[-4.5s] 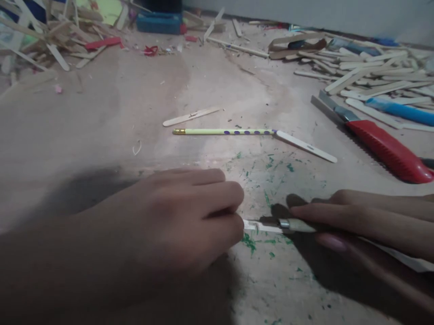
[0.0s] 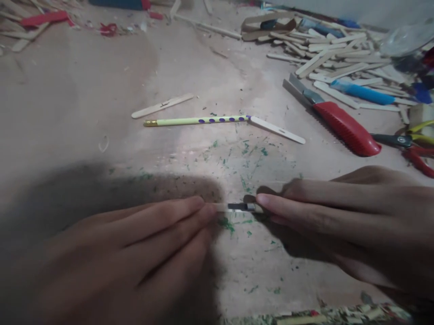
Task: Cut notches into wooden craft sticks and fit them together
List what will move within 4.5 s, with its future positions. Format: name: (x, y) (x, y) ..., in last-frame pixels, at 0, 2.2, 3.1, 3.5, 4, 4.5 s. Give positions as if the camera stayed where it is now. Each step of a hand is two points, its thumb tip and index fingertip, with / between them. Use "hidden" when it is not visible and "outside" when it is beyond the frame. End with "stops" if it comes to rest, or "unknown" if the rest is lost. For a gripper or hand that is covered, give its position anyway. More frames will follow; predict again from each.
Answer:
craft knife with pale handle: hidden (258, 246) (249, 241) (247, 238) (248, 243) (242, 243)
wooden craft stick: (227, 208) (224, 226) stops
left hand: (174, 260)/(218, 225) (196, 306)/(218, 302) (210, 318)/(242, 301) outside/(248, 303) (200, 306)/(233, 277) (209, 306)/(245, 286)

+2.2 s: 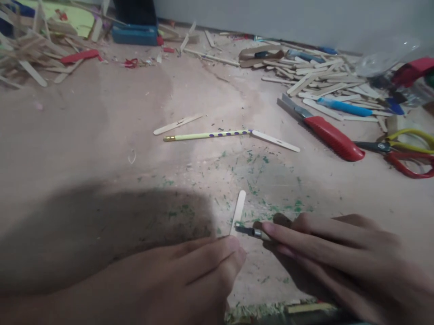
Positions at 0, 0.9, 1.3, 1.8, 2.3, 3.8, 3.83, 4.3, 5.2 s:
craft knife with pale handle: (268, 237) (260, 234) (258, 231) (260, 235) (254, 236) (277, 216) (278, 215) (268, 215) (273, 221)
wooden craft stick: (236, 224) (234, 223) (236, 223) (234, 223) (236, 224) (168, 218) (162, 213) (179, 214) (215, 216)
left hand: (219, 291)/(236, 291) (230, 306)/(257, 289) (240, 315)/(262, 292) (222, 294)/(248, 268) (228, 297)/(258, 276) (229, 279)/(240, 266) (227, 276)/(238, 264) unknown
right hand: (296, 244)/(262, 234) (280, 239)/(254, 235) (278, 235)/(248, 229) (284, 235)/(243, 222) (277, 242)/(249, 236) (294, 221)/(270, 211) (296, 222)/(273, 212) (280, 220)/(264, 217) (283, 234)/(259, 217)

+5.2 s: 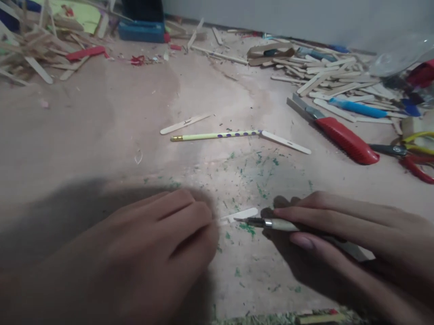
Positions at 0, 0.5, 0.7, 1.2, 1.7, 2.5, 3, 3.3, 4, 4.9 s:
craft knife with pale handle: (286, 226) (265, 224) (262, 221) (258, 218) (259, 217) (258, 220) (255, 221) (255, 221) (255, 222) (258, 225)
left hand: (205, 247)/(208, 254) (197, 243)/(219, 241) unknown
right hand: (298, 241)/(271, 222) (290, 236)/(246, 208) (284, 228)/(241, 203) (277, 227)/(247, 216) (268, 221)/(251, 221) (267, 233)/(261, 245) (278, 228)/(252, 229) unknown

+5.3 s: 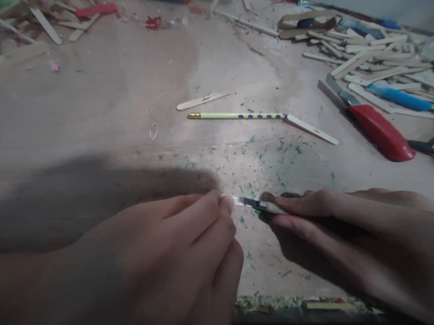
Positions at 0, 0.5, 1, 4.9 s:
craft knife with pale handle: (277, 209) (285, 203) (297, 170) (262, 188)
wooden craft stick: (239, 201) (243, 202) (232, 195) (226, 188)
left hand: (232, 250)/(221, 246) (220, 235)/(214, 250) (185, 203)/(222, 208) (202, 175)/(205, 202)
right hand: (280, 219)/(279, 231) (290, 208)/(271, 204) (309, 170)/(285, 173) (272, 189)/(258, 190)

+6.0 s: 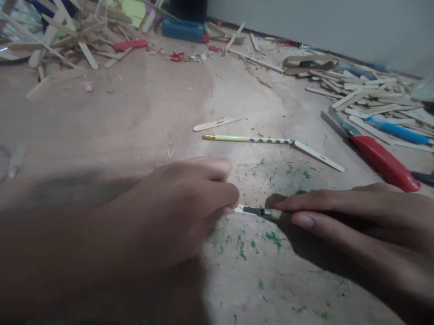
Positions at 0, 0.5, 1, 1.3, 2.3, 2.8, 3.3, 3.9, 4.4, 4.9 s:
left hand: (214, 198)/(218, 221) (222, 194)/(226, 219) (224, 195)/(221, 217) (223, 197)/(225, 219) (219, 197)/(226, 218) (222, 197)/(225, 218) (223, 197)/(227, 219) (226, 197)/(227, 216) stops
right hand: (289, 218)/(273, 208) (294, 213)/(265, 214) (286, 218)/(271, 221) (299, 217)/(276, 211) (308, 218)/(268, 213) (297, 224)/(270, 214) (299, 220)/(273, 210) (302, 222)/(274, 209) stops

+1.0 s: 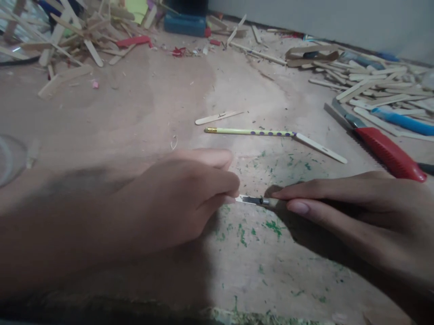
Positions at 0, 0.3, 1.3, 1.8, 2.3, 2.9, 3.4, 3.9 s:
right hand: (284, 205)/(269, 207) (297, 205)/(275, 200) (306, 207)/(267, 201) (296, 213)/(269, 203) (298, 209)/(272, 199) (300, 211)/(272, 198) stops

